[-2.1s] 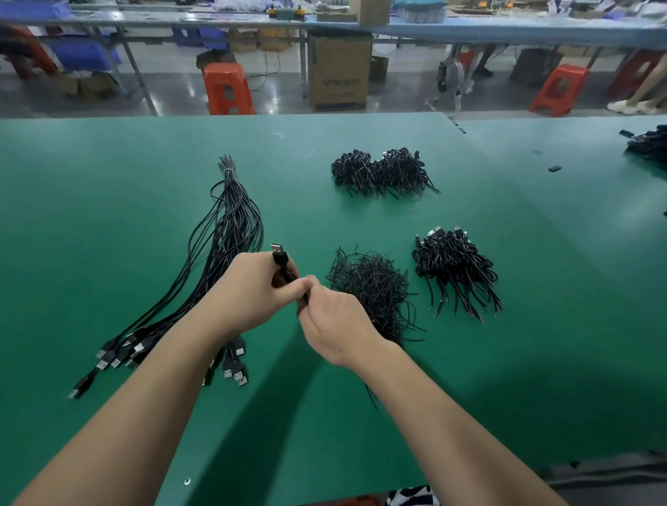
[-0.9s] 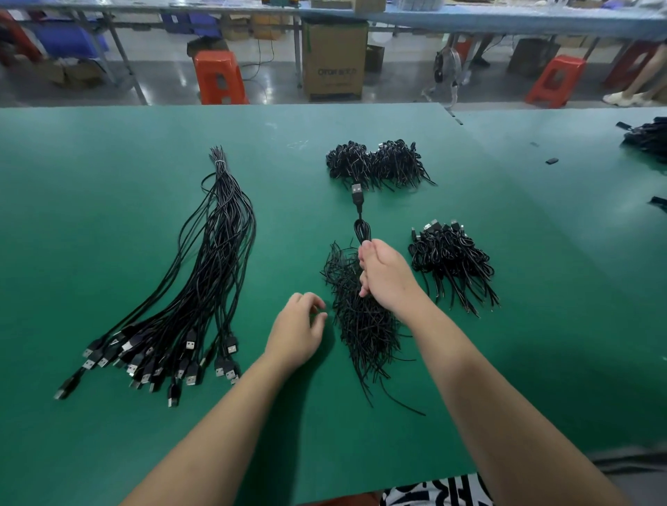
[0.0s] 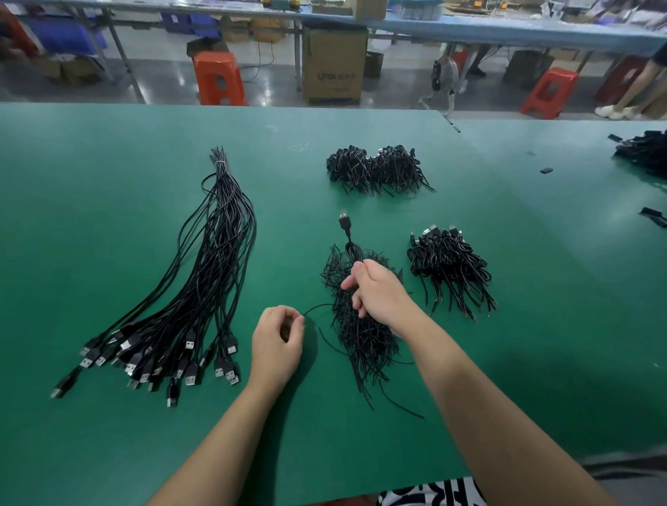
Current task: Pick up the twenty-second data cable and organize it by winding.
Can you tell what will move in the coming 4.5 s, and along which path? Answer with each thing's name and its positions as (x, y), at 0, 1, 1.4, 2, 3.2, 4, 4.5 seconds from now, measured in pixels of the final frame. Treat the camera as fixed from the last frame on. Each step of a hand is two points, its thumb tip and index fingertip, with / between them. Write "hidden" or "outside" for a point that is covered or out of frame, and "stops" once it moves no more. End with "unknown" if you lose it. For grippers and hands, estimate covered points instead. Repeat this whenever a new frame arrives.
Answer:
black USB data cable: (356, 261) (313, 284) (303, 296) (303, 296) (285, 308) (285, 317) (275, 279)
black twist tie: (315, 308) (292, 316) (309, 288) (313, 287) (290, 302) (279, 292) (273, 287)
left hand: (298, 320)/(300, 324) (285, 320)/(288, 322) (293, 305)/(296, 304) (293, 299)/(299, 304) (292, 279)/(294, 305) (277, 310)/(278, 316) (264, 277)/(264, 284)
right hand: (359, 261)/(348, 285) (313, 288)/(319, 306) (306, 299)/(308, 317) (310, 297)/(316, 310) (292, 312)/(309, 322) (288, 318)/(301, 323) (294, 274)/(290, 273)

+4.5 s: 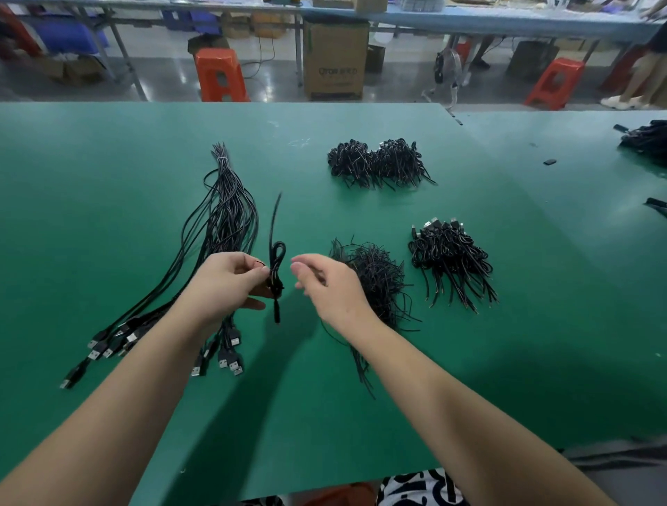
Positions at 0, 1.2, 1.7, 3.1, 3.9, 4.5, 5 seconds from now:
black USB data cable: (276, 271) (303, 275) (300, 271) (310, 288) (313, 285) (361, 264) (444, 229)
black twist tie: (274, 279) (300, 271) (293, 268) hidden (312, 285) hidden hidden
left hand: (265, 269)/(265, 276) (291, 272)/(289, 277) (286, 267)/(286, 274) (291, 278)/(297, 281) (308, 281)/(285, 257) (264, 288)/(255, 271) (256, 300)/(248, 283)
right hand: (295, 266)/(291, 265) (298, 266)/(297, 277) (301, 279)/(292, 264) (310, 269)/(315, 299) (308, 280)/(302, 290) (351, 258)/(363, 270) (431, 229)/(459, 235)

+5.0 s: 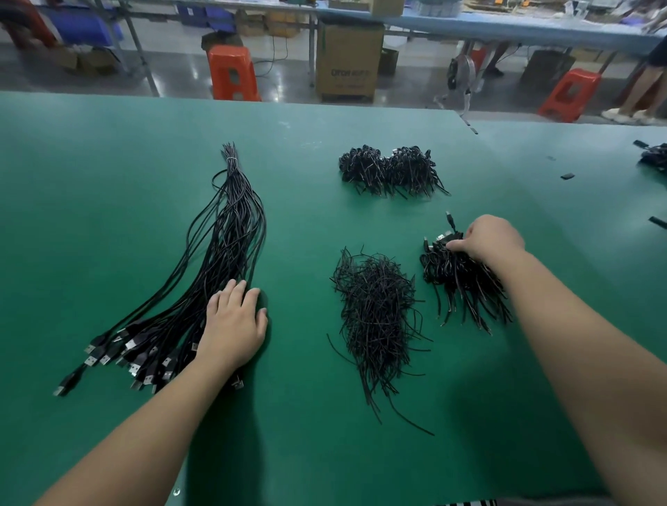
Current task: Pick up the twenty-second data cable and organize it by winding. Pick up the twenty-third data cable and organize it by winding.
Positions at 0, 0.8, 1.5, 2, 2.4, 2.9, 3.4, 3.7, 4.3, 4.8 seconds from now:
black USB data cable: (460, 245) (449, 260) hidden hidden hidden hidden hidden hidden hidden hidden
black USB data cable: hidden hidden hidden (253, 277) (270, 281) (289, 297) (271, 297) (273, 295) (310, 312) (295, 394)
left hand: (260, 309)/(253, 290) (261, 309)/(253, 290) (246, 321)/(243, 305) (248, 301)/(245, 281) (267, 298)/(272, 287) (254, 304)/(264, 296) (256, 315)/(258, 282) (274, 323)/(285, 297) (296, 341)/(277, 359) (285, 232)/(314, 246)
right hand: (447, 244)/(476, 253) (434, 241)/(457, 230) (270, 317)/(272, 310) (266, 330)/(270, 304) (256, 335)/(275, 286) (280, 316)/(276, 308) (279, 314)/(273, 329) (301, 298)/(287, 317) (350, 213)/(331, 231) (287, 277)/(274, 299)

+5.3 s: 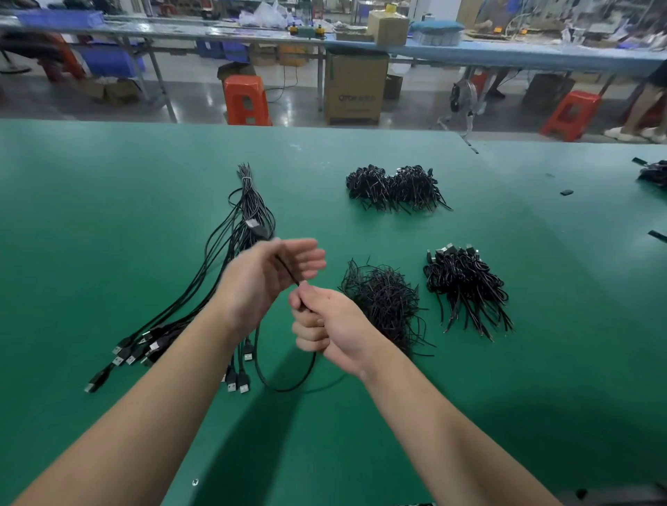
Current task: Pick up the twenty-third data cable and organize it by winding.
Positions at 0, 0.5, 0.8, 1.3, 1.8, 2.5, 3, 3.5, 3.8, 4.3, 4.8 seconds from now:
black USB data cable: (302, 380) (304, 290) (299, 273) (297, 287) (304, 277) (305, 260) (302, 262) (300, 283) (314, 289) stops
left hand: (280, 242)/(315, 247) (296, 299)/(292, 332) (284, 252)/(303, 260) (311, 257)/(325, 281) (300, 282)/(308, 296) (307, 269)/(313, 293) (295, 252)/(308, 256) (291, 245)/(308, 250) (323, 259)/(339, 273) (326, 272)/(319, 273) (325, 288)/(320, 293)
right hand: (297, 283)/(296, 306) (307, 283)/(312, 299) (304, 278)/(307, 297) (316, 277)/(321, 293) (323, 269)/(326, 290) (324, 237)/(321, 257) (315, 269)/(312, 292) (307, 297)/(300, 298) (305, 307)/(316, 300) (324, 301)/(320, 295) (317, 301)/(314, 311)

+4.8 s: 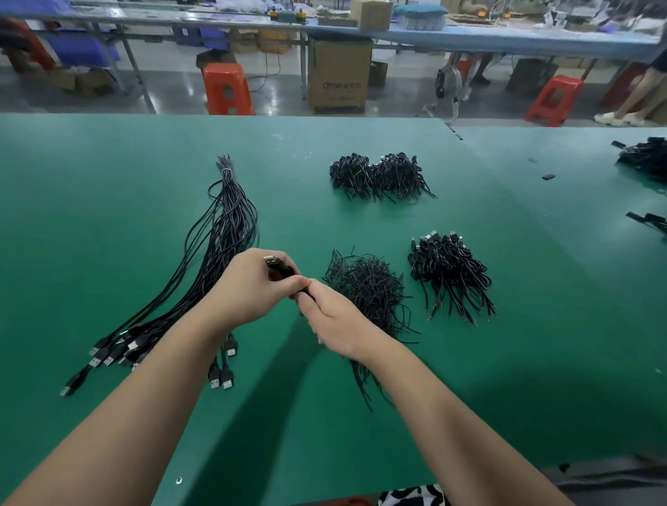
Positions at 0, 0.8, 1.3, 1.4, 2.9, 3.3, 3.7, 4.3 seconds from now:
black USB data cable: (295, 280) (332, 267) (346, 267) (347, 267) (307, 281) (312, 285) (299, 296) (290, 305)
black twist tie: hidden (331, 345) (335, 355) (328, 354) (316, 277) (312, 289) (301, 279) (291, 298)
left hand: (304, 279)/(300, 284) (313, 293)/(312, 284) (329, 350)/(328, 347) (320, 349)/(317, 347) (300, 292)/(306, 293) (292, 293)/(295, 296) (292, 279)/(295, 287) (295, 281)/(285, 302)
right hand: (297, 293)/(295, 303) (329, 273)/(333, 291) (346, 272)/(346, 289) (347, 272)/(346, 290) (310, 287)/(314, 306) (315, 287)/(310, 304) (298, 292)/(293, 315) (292, 306)/(306, 315)

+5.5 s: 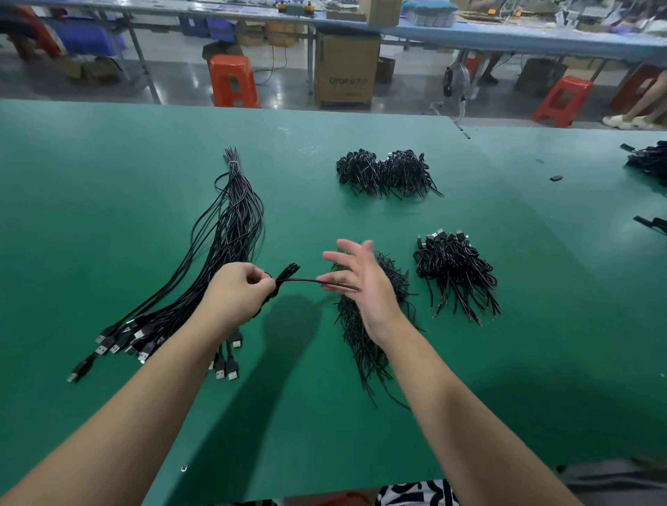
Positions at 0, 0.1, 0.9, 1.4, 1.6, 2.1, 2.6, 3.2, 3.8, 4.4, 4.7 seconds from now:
black USB data cable: (279, 282) (280, 285) (314, 297) (304, 278) (308, 291) (306, 279) (314, 292) (311, 293) (314, 291) (396, 259) (457, 239)
black twist tie: (277, 283) (279, 286) (308, 291) (295, 277) (306, 287) (296, 281) (308, 284) (311, 287) (314, 290) hidden hidden
left hand: (270, 280)/(271, 289) (271, 279)/(272, 289) (301, 287)/(301, 292) (293, 279)/(294, 287) (295, 283)/(298, 287) (293, 281)/(293, 288) (297, 281)/(300, 289) (285, 288)/(299, 289) (309, 287)/(291, 266) (266, 295)/(252, 275) (263, 307)/(252, 288)
right hand: (359, 238)/(333, 246) (371, 247)/(329, 257) (306, 278)/(305, 280) (303, 289)/(298, 278) (304, 282)/(295, 291) (301, 288)/(298, 279) (313, 282)/(305, 275) (308, 278)/(301, 300) (312, 287)/(298, 295) (388, 256)/(390, 256) (448, 229)/(460, 241)

